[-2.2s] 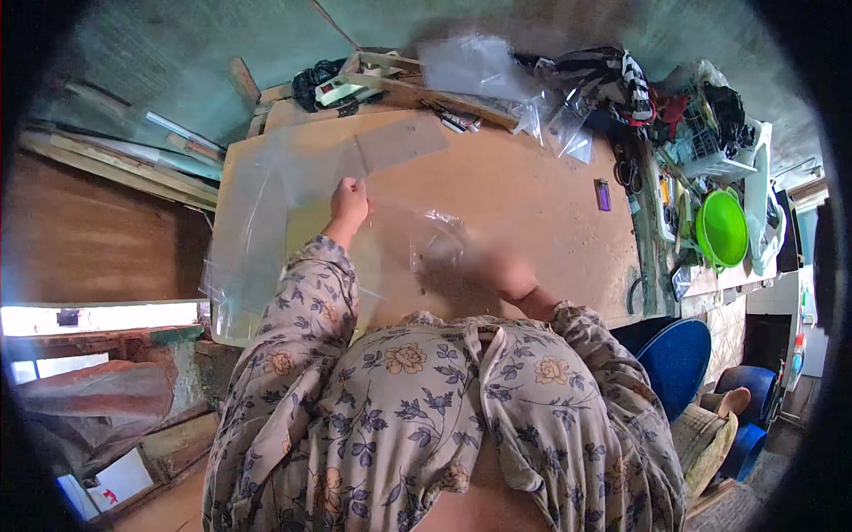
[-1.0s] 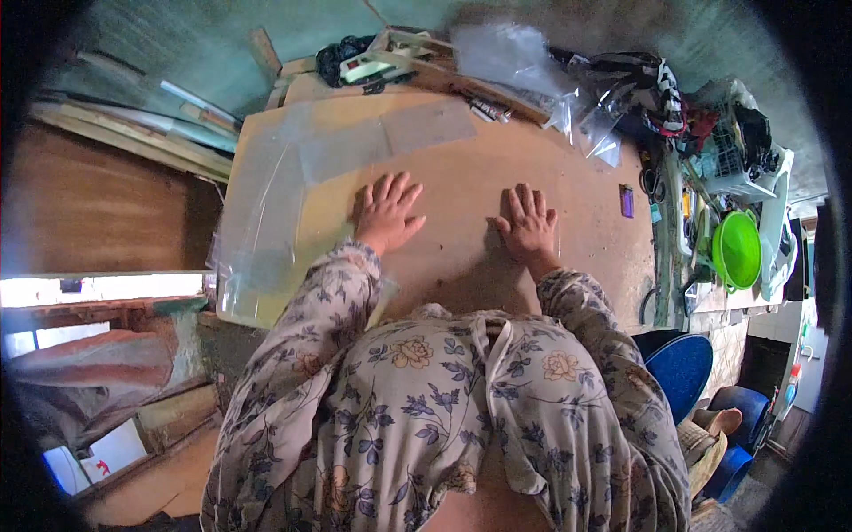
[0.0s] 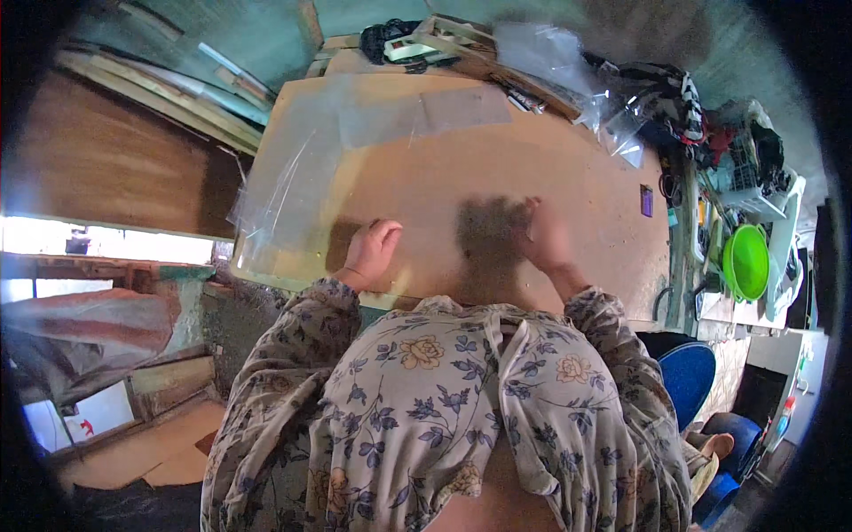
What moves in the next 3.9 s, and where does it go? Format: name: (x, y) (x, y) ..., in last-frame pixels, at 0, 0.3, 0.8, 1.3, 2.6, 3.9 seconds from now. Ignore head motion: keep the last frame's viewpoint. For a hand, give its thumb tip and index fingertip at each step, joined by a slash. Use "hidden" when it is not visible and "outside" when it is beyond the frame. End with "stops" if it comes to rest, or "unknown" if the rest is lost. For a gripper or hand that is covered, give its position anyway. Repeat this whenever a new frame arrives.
long clear plastic strip: (455, 246) (480, 219) (509, 219) (533, 213) (567, 228) (568, 227)
left hand: (398, 232)/(399, 226) (472, 212)/(478, 220) (476, 194)/(473, 197) (495, 202)/(492, 185) (557, 204)/(555, 198) (555, 214)/(564, 199)
right hand: (516, 233)/(528, 198) (486, 223)/(483, 216) (556, 215)/(557, 217) (585, 204)/(588, 202) (595, 225)/(600, 226) (598, 218)/(606, 211)

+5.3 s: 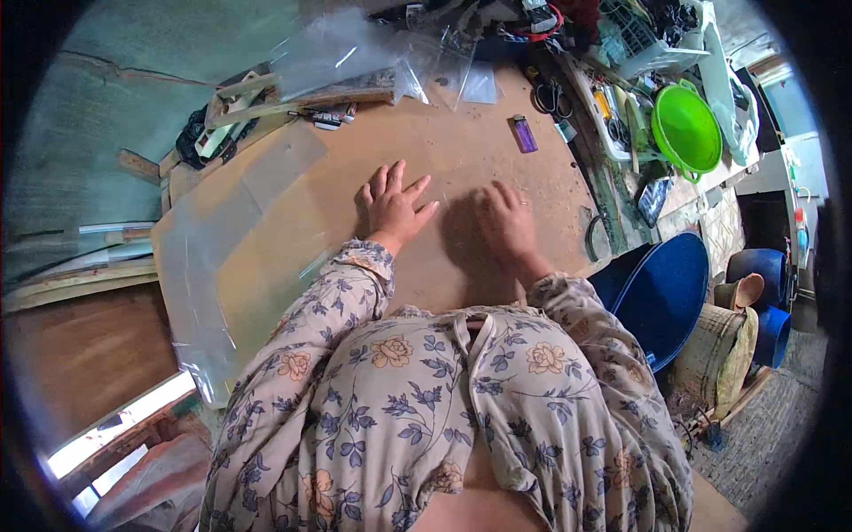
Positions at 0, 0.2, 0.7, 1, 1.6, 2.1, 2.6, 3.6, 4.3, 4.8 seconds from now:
dark curved tool: (588, 235) (588, 235) (591, 225) (525, 203) (460, 197) (459, 197) (537, 187) (554, 215) (520, 226) (518, 226)
long clear plastic strip: (447, 210) (442, 211) (445, 213) (450, 212) (445, 213) (441, 214) (446, 210) (375, 250) (362, 244) (348, 254)
right hand: (486, 211)/(489, 192) (564, 225)/(577, 216) (592, 234)/(596, 236) (531, 217)/(529, 212) (470, 201)/(473, 201) (467, 202)/(472, 201) (538, 197)/(531, 200) (550, 219)/(552, 210) (512, 232)/(515, 220) (511, 231)/(516, 218)

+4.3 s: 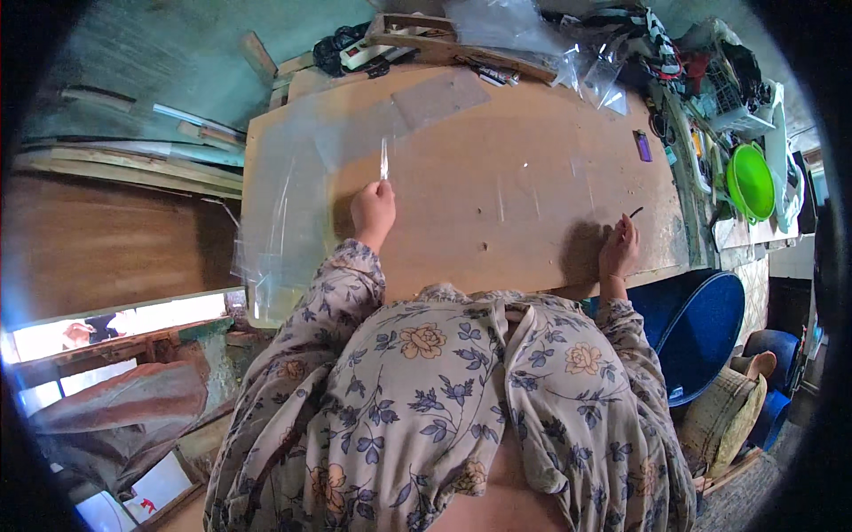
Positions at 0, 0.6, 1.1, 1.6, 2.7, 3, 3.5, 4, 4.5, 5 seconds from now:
dark curved tool: (630, 217) (629, 216) (631, 219) (628, 219) (630, 220) (630, 220) (594, 187) (438, 173) (428, 173) (427, 173)
left hand: (388, 182)/(388, 191) (358, 180)/(365, 167) (372, 202)/(379, 188) (377, 187)/(380, 178) (400, 189)/(392, 162) stops
right hand: (619, 223)/(622, 214) (618, 221)/(623, 213) (622, 225)/(626, 216) (619, 224)/(624, 216) (620, 225)/(625, 217) (622, 224)/(626, 217) (590, 202)/(589, 194) (443, 177)/(439, 168) (434, 176)/(431, 170) (435, 175)/(429, 168)

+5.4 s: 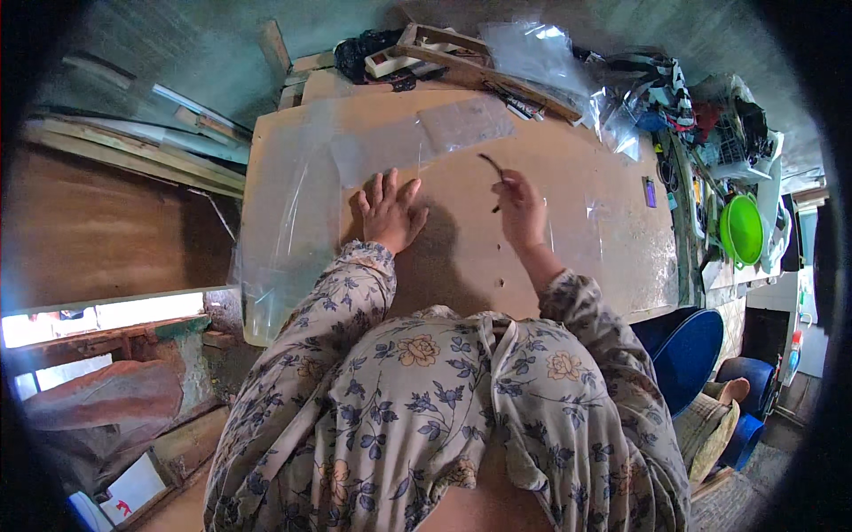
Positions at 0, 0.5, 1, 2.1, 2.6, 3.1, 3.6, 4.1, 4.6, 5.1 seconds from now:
dark curved tool: (501, 174) (676, 268) (676, 279) hidden hidden hidden hidden (672, 281) stops
long clear plastic strip: (502, 218) (511, 236) (544, 240) (442, 240) (270, 177) (307, 208) (295, 197) (297, 210) stops
folded clear plastic sheet: (463, 124) (463, 124) (463, 124) (463, 124) (463, 124) (463, 124) (469, 126) (468, 189) (480, 169) (422, 135)
long clear plastic strip: hidden hidden hidden hidden hidden (402, 148) (403, 155) (463, 212) (623, 158) (632, 223)
left hand: (420, 210)/(416, 180) (419, 219)/(419, 192) (443, 260)/(448, 238) (383, 263)/(381, 258) (214, 243)/(210, 239) (319, 275)/(313, 258) (313, 245)/(296, 241) (444, 192)/(448, 194) (354, 166)/(369, 171) (383, 112)/(386, 110)
right hand: (500, 189)/(502, 175) (659, 266)/(662, 261) (658, 274)/(662, 275) (516, 214)/(508, 212) (324, 93)/(317, 87) (375, 193)/(369, 167) (399, 185)/(398, 182) (449, 206)/(447, 198) (672, 174)/(673, 177) (653, 196)/(657, 182)

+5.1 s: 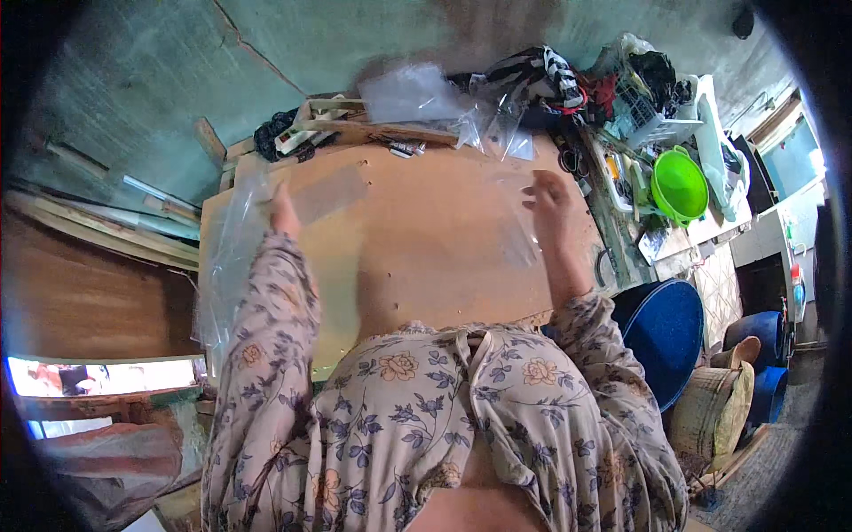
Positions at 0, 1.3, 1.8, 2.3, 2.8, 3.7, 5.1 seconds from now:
long clear plastic strip: (516, 219) (424, 233) (435, 245) (435, 253) (414, 253) (410, 254) (405, 233)
left hand: (289, 182)/(295, 180) (373, 208)/(373, 210) (365, 220)/(364, 228) (378, 257)/(376, 238) (367, 303)/(361, 263) (344, 262)/(334, 238) (344, 254)/(322, 241)
right hand: (534, 186)/(534, 171) (536, 178)/(533, 183) (521, 221)/(523, 226) (509, 246)/(517, 229) (478, 234)/(479, 221) (493, 245)/(499, 239) (482, 221)/(488, 217)

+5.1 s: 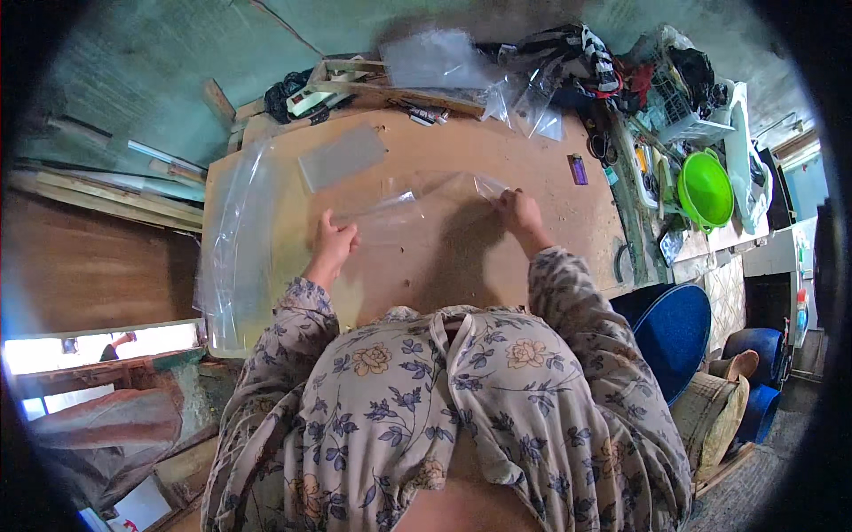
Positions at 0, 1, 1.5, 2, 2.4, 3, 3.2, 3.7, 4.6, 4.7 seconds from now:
long clear plastic strip: (419, 206) (425, 135) (433, 107) (422, 191) (434, 237) (449, 184) (434, 174) (433, 109) (432, 217) (436, 214)
left hand: (354, 225)/(331, 210) (350, 121)/(342, 106) (342, 119)/(333, 93) (333, 160)/(318, 145) (440, 209)/(433, 204) (417, 199)/(373, 157) (422, 182)/(404, 145) (345, 125)/(345, 121) (404, 250)/(399, 224) (427, 243)/(421, 207)
right hand: (500, 200)/(507, 196) (491, 177)/(496, 132) (521, 114)/(523, 110) (489, 184)/(489, 187) (441, 196)/(434, 207) (472, 154)/(474, 147) (458, 166)/(461, 152) (527, 120)/(523, 117) (491, 243)/(489, 218) (464, 237)/(463, 206)

